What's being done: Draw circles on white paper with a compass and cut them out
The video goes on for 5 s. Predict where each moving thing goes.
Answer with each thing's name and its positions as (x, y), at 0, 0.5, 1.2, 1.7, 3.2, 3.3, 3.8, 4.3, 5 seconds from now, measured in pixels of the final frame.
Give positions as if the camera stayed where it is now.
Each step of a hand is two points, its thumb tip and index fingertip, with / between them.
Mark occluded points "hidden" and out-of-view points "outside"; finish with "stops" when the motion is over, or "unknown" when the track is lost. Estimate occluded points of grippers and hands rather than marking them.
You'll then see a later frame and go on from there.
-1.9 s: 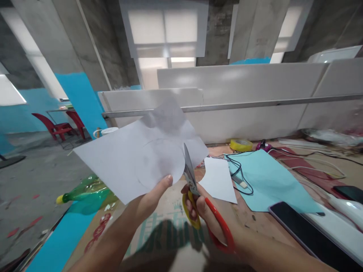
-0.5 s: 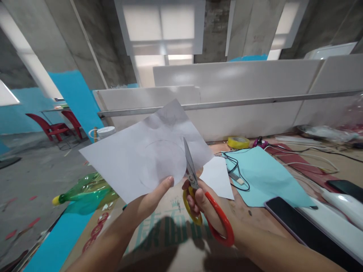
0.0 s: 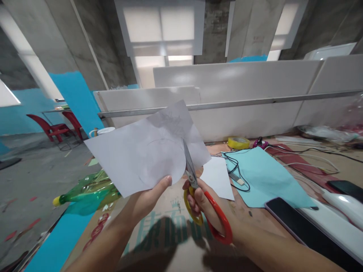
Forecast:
white paper sheet with drawn circle: (148, 150) (149, 147) (151, 145) (151, 143) (163, 147) stops
left hand: (167, 173)/(163, 168) (167, 173)/(164, 165) (164, 172)/(162, 169) (163, 171)/(159, 175) (164, 172)/(163, 185) (165, 173)/(165, 184) (166, 173)/(167, 183) (165, 173)/(166, 184) (163, 168)/(163, 172)
right hand: (189, 184)/(191, 196) (192, 184)/(187, 194) (192, 185)/(187, 193) (191, 185)/(186, 193) (195, 185)/(191, 200) (197, 184)/(190, 198) (198, 183)/(188, 189) (196, 184)/(188, 192) (194, 186)/(188, 192)

